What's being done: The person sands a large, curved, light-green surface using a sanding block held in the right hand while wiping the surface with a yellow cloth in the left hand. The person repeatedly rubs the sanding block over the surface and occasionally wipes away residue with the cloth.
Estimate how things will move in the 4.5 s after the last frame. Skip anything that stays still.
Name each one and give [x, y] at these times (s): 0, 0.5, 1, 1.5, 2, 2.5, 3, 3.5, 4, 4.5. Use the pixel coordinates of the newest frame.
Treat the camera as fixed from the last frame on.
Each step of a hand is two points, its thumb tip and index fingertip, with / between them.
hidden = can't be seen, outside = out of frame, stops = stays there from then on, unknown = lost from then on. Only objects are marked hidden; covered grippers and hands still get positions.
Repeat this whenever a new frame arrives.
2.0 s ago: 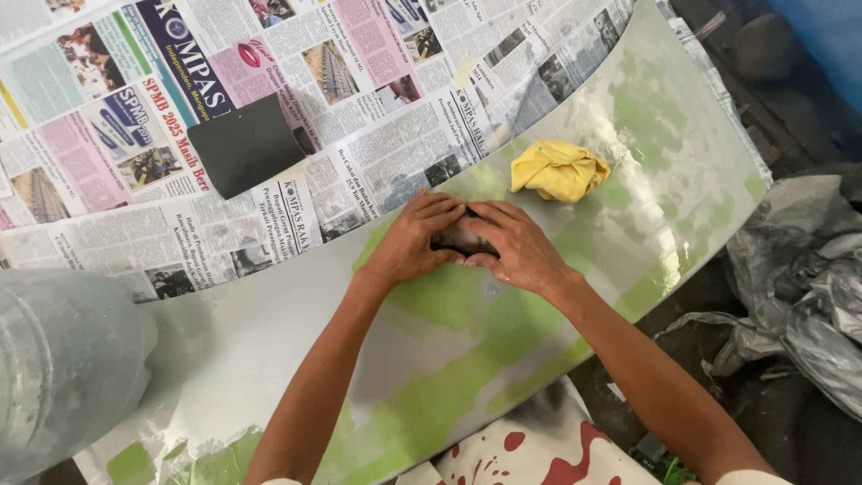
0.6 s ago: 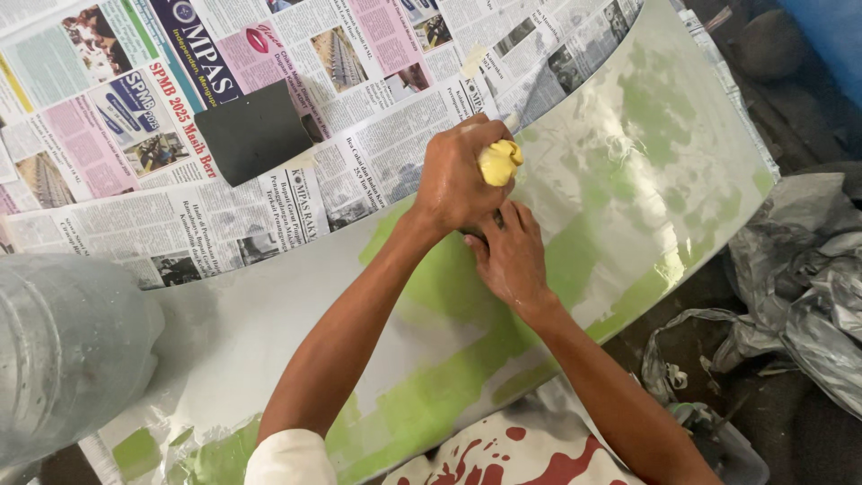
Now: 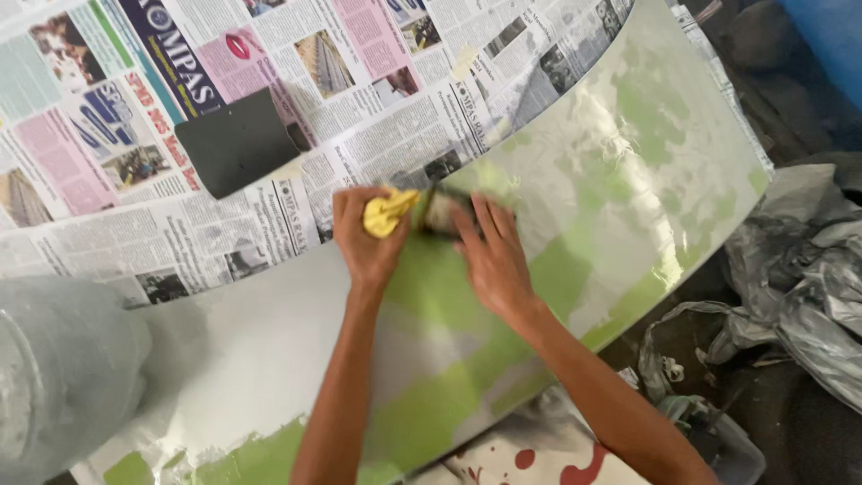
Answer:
yellow cloth: [387, 212] [381, 222] [387, 228] [386, 229] [386, 230] [392, 230] [396, 232] [397, 232] [392, 230] [393, 226]
sanding block: [455, 214] [461, 285] [471, 275] [463, 221] [466, 218] [476, 279] [481, 287] [468, 237] [467, 201] [482, 221]
left hand: [404, 211]/[385, 197] [401, 226]/[377, 210] [406, 231]/[386, 213] [403, 234]/[384, 215] [402, 233]/[384, 215] [406, 235]/[387, 216] stops
right hand: [461, 247]/[460, 210] [466, 315]/[460, 275] [474, 302]/[468, 264] [462, 251]/[463, 214] [468, 250]/[466, 213] [479, 308]/[475, 268] [483, 315]/[478, 274] [471, 270]/[470, 231] [469, 235]/[471, 198] [486, 253]/[489, 217]

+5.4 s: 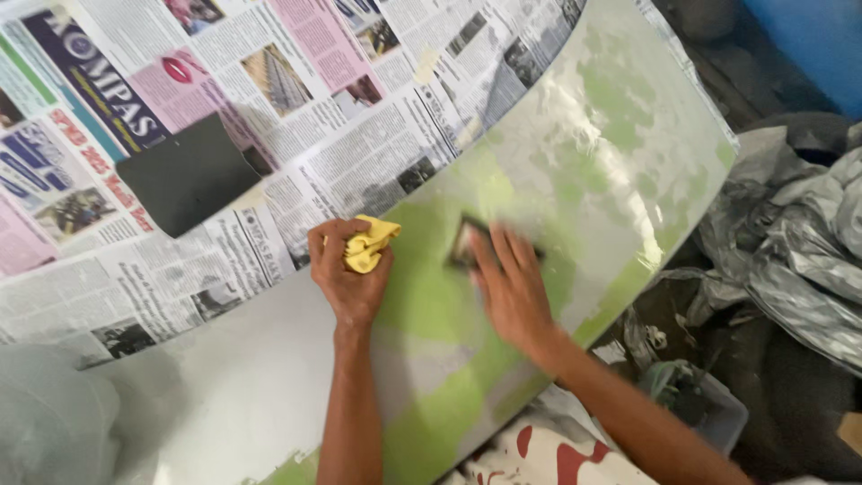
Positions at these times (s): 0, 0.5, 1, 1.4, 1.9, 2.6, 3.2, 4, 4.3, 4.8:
sanding block: [485, 248] [488, 207] [498, 233] [493, 234] [504, 302] [510, 244] [489, 249] [471, 234] [474, 300] [453, 244]
right hand: [477, 275]/[478, 235] [478, 243]/[484, 207] [489, 261]/[496, 223] [481, 265]/[489, 228] [489, 315]/[496, 275] [493, 276]/[506, 237] [474, 275]/[481, 237] [458, 263]/[463, 223] [460, 314]/[464, 272] [442, 272]/[445, 233]

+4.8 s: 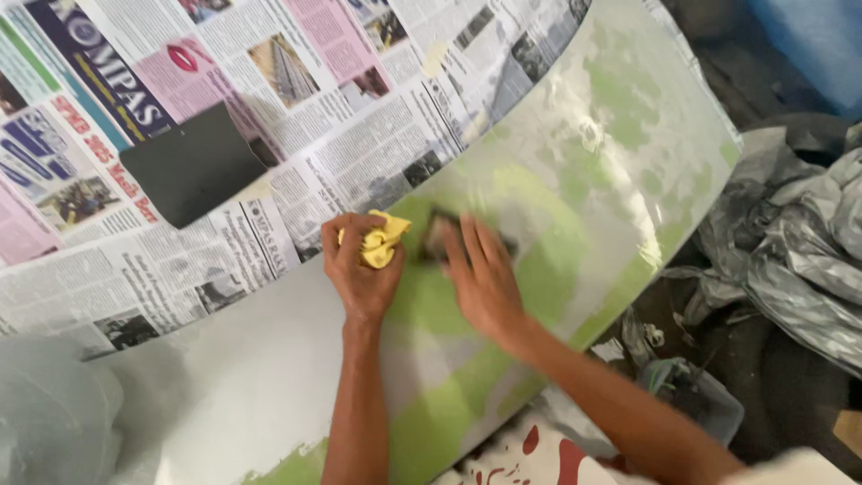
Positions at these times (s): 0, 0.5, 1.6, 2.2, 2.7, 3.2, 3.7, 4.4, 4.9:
yellow cloth: [381, 238] [379, 242] [391, 243] [391, 247] [395, 245] [395, 247] [391, 245] [393, 249] [385, 284]
sanding block: [458, 240] [449, 205] [501, 248] [518, 224] [508, 287] [489, 225] [472, 200] [501, 185] [576, 165]
left hand: [393, 242]/[377, 222] [392, 245]/[375, 226] [404, 248]/[388, 228] [402, 252]/[387, 233] [405, 248]/[389, 229] [406, 251]/[392, 229] [399, 249]/[386, 228] [404, 259]/[387, 225] [491, 273]/[464, 216]
right hand: [447, 267]/[451, 228] [438, 230]/[439, 193] [491, 281]/[498, 241] [508, 252]/[518, 214] [496, 300]/[502, 262] [481, 249]/[485, 213] [462, 237]/[469, 201] [487, 211]/[498, 173] [563, 187]/[587, 157]

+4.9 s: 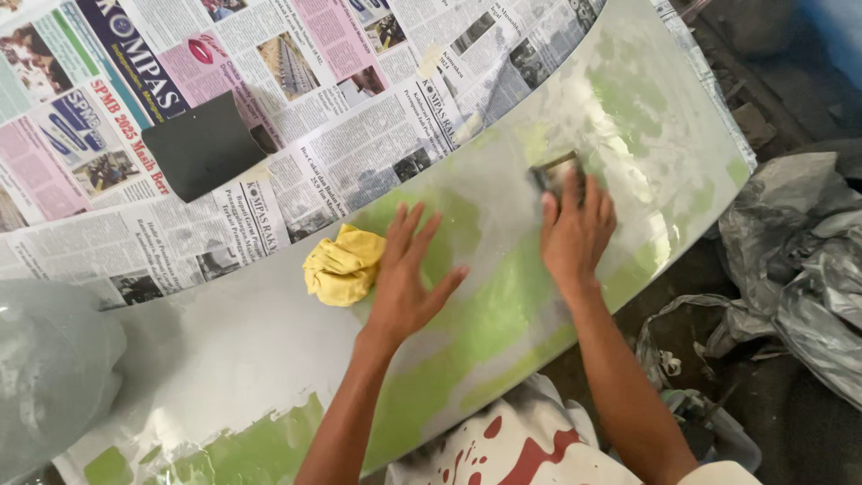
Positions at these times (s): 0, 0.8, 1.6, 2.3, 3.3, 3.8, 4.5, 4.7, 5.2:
yellow cloth: [343, 265] [343, 265] [363, 267] [432, 190] [357, 274] [366, 278] [354, 289] [366, 275] [371, 286]
sanding block: [560, 179] [564, 177] [473, 221] [469, 233] [433, 286] [442, 252] [435, 321] [460, 224] [457, 257]
left hand: [457, 273]/[434, 218] [497, 328]/[464, 261] [384, 279]/[358, 264] [457, 184]/[431, 176] [385, 281]/[365, 266] [396, 292]/[379, 278] [395, 290]/[373, 277] [395, 287]/[375, 232] [395, 303]/[389, 265]
right hand: [547, 200]/[572, 171] [548, 197]/[573, 173] [465, 244]/[481, 213] [455, 252]/[469, 219] [424, 312]/[422, 274] [430, 273]/[431, 237] [423, 334]/[432, 298] [444, 247]/[455, 218] [444, 282]/[453, 251]

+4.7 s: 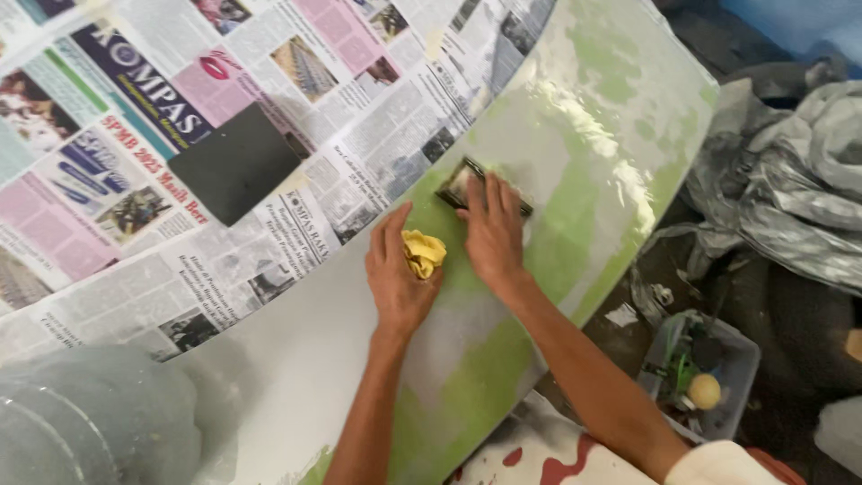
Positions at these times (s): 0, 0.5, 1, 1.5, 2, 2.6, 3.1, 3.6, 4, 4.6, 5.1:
yellow cloth: [423, 252] [432, 263] [427, 269] [430, 267] [436, 279] [439, 281] [429, 283] [428, 287] [461, 229] [441, 308] [422, 314]
sanding block: [478, 191] [486, 222] [489, 282] [489, 249] [488, 201] [490, 262] [482, 274] [485, 284] [488, 269] [488, 209] [481, 251]
left hand: [437, 266]/[408, 214] [440, 282]/[432, 243] [447, 275]/[428, 243] [441, 280]/[429, 247] [443, 291]/[428, 259] [447, 291]/[434, 251] [440, 288]/[430, 253] [449, 298]/[431, 264] [469, 230]/[468, 217] [440, 332]/[451, 300] [430, 322]/[424, 297]
right hand: [466, 219]/[473, 187] [479, 250]/[482, 216] [477, 293]/[486, 254] [476, 275]/[484, 237] [480, 221]/[487, 185] [472, 278]/[483, 242] [470, 290]/[485, 255] [462, 303]/[482, 273] [462, 278]/[484, 249] [472, 225]/[486, 196] [466, 270]/[479, 241]

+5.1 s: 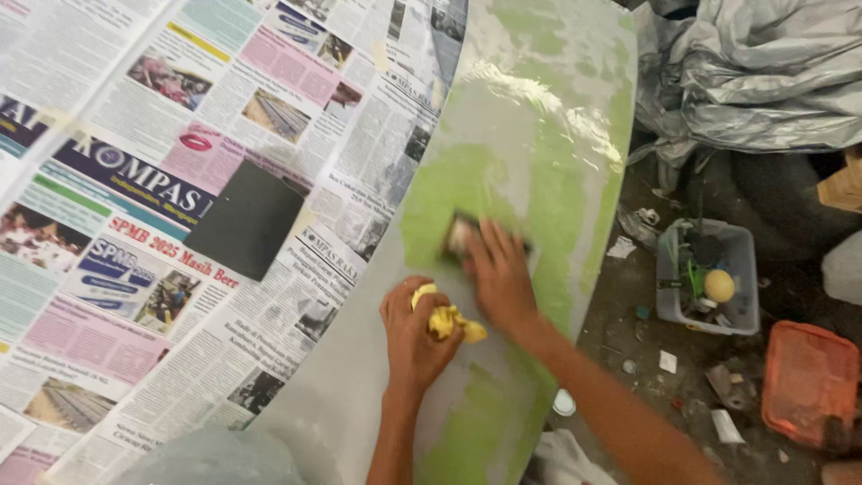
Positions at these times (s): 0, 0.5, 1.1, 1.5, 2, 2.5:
yellow cloth: [448, 319] [453, 325] [456, 319] [453, 316] [441, 264] [447, 273]
sanding block: [478, 241] [481, 198] [496, 221] [504, 208] [510, 266] [508, 296]
left hand: [457, 324]/[444, 303] [459, 329]/[449, 310] [467, 321]/[457, 304] [463, 318]/[454, 302] [454, 273]/[446, 255] [461, 279]/[442, 237]
right hand: [469, 264]/[473, 233] [471, 219]/[476, 188] [491, 239]/[494, 209] [496, 227]/[502, 198] [502, 292]/[507, 257] [504, 310]/[505, 276]

